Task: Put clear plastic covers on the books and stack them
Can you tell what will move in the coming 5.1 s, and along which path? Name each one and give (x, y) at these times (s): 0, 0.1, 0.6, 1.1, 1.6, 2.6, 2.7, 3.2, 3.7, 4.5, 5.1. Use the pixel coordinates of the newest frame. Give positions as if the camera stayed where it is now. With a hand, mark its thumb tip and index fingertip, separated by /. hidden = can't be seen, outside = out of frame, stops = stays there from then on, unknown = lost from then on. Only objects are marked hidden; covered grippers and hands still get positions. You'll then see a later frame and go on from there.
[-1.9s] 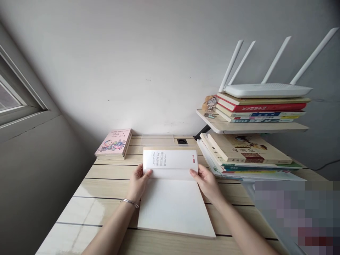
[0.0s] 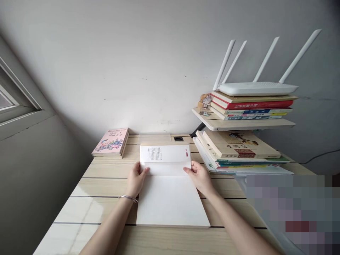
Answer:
beige illustrated book with clear plastic cover: (169, 184) (169, 184) (169, 184) (170, 184) (170, 186) (149, 189) (150, 188) (159, 189) (159, 188) (159, 192) (170, 198)
left hand: (149, 168)/(147, 165) (150, 168)/(146, 164) (150, 170)/(146, 168) (149, 171)/(144, 172) (141, 202)/(132, 191) (128, 162)/(125, 164) (132, 158)/(130, 160) (175, 195)/(169, 176) (176, 197)/(168, 177) (132, 195)/(124, 187) (140, 183)/(138, 175)
right hand: (183, 167)/(185, 166) (184, 167)/(185, 166) (184, 168)/(188, 169) (183, 171)/(185, 167) (183, 173)/(183, 166) (167, 197)/(168, 191) (166, 205)/(168, 200) (211, 205)/(207, 202) (186, 166)/(182, 166) (149, 173)/(150, 164) (158, 170)/(158, 159)

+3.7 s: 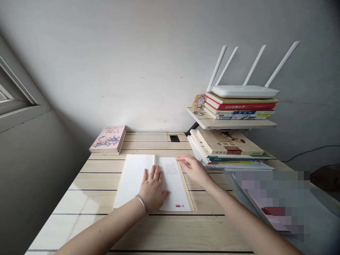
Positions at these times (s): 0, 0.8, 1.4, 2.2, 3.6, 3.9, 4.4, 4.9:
beige illustrated book with clear plastic cover: (154, 182) (154, 186) (163, 191) (157, 166) stops
left hand: (169, 190)/(163, 172) (128, 188)/(120, 181) (136, 177)/(134, 169) (154, 167)/(161, 160) (134, 201)/(133, 206) (134, 197)/(132, 202) stops
right hand: (179, 161)/(175, 161) (145, 168)/(146, 160) (153, 165)/(154, 155) (165, 146)/(167, 145) (178, 196)/(174, 197) (177, 194)/(180, 200) stops

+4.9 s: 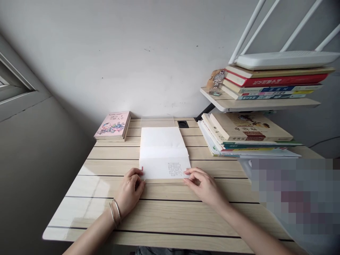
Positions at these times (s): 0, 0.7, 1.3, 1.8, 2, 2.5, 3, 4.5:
left hand: (143, 180)/(140, 188) (143, 179)/(141, 187) (142, 179)/(141, 185) (140, 180)/(140, 184) (138, 181)/(142, 178) (149, 186)/(159, 183) (168, 210)/(165, 181) (159, 204)/(163, 182)
right hand: (187, 178)/(193, 186) (187, 177)/(192, 185) (187, 178)/(193, 185) (187, 178)/(192, 184) (187, 178)/(190, 181) (187, 178)/(183, 180) (191, 180)/(181, 180) (197, 191)/(190, 184)

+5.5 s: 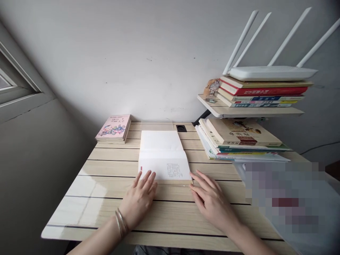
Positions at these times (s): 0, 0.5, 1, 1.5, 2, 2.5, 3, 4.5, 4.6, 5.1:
beige illustrated book with clear plastic cover: (163, 156) (163, 156) (164, 153) (163, 147) (162, 138) (162, 141) (161, 139) (165, 153) stops
left hand: (153, 192)/(157, 184) (160, 187)/(164, 181) (161, 185)/(168, 176) (142, 163)/(146, 159) (148, 130)/(148, 122) (166, 148)/(161, 137) (165, 151)/(171, 145) (161, 157)/(158, 147) (167, 161)/(163, 149) (168, 160)/(166, 149)
right hand: (195, 190)/(189, 189) (180, 185)/(173, 182) (171, 179)/(166, 175) (196, 160)/(189, 158) (179, 120)/(177, 121) (169, 131)/(167, 129) (169, 131)/(166, 130) (175, 149)/(176, 144) stops

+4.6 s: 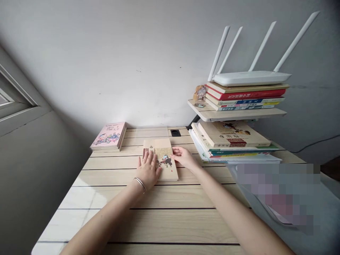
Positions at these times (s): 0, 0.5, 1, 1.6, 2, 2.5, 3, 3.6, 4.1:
beige illustrated book with clear plastic cover: (159, 159) (160, 160) (160, 161) (157, 158) (159, 160) (159, 153) stops
left hand: (161, 168)/(157, 156) (162, 167)/(160, 156) (144, 158)/(145, 152) (152, 181)/(153, 177) (146, 179)/(146, 180) (145, 172)/(145, 169) (137, 170)/(138, 160) (146, 169)/(149, 171) (142, 168)/(146, 170)
right hand: (170, 156)/(171, 150) (172, 155)/(170, 152) (173, 154)/(172, 151) (166, 172)/(163, 170) (172, 178)/(171, 179) (177, 171)/(173, 170) (184, 169)/(177, 161) (170, 168)/(169, 169) (176, 171)/(173, 173)

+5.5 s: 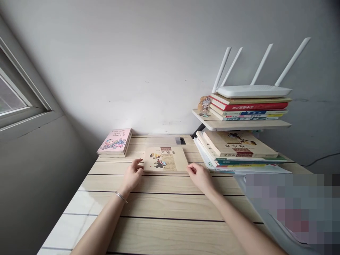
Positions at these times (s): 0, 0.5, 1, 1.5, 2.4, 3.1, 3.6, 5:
left hand: (140, 170)/(142, 160) (148, 172)/(148, 168) (149, 169)/(151, 168) (148, 168)/(150, 169) (137, 169)/(137, 159) (147, 169)/(148, 170) (138, 161)/(141, 154) (157, 171)/(160, 171)
right hand: (188, 167)/(187, 169) (190, 165)/(187, 166) (153, 172)/(153, 171) (183, 169)/(183, 170) (202, 172)/(191, 164) (191, 169)/(186, 169) (177, 172)/(174, 176) (161, 172)/(161, 170)

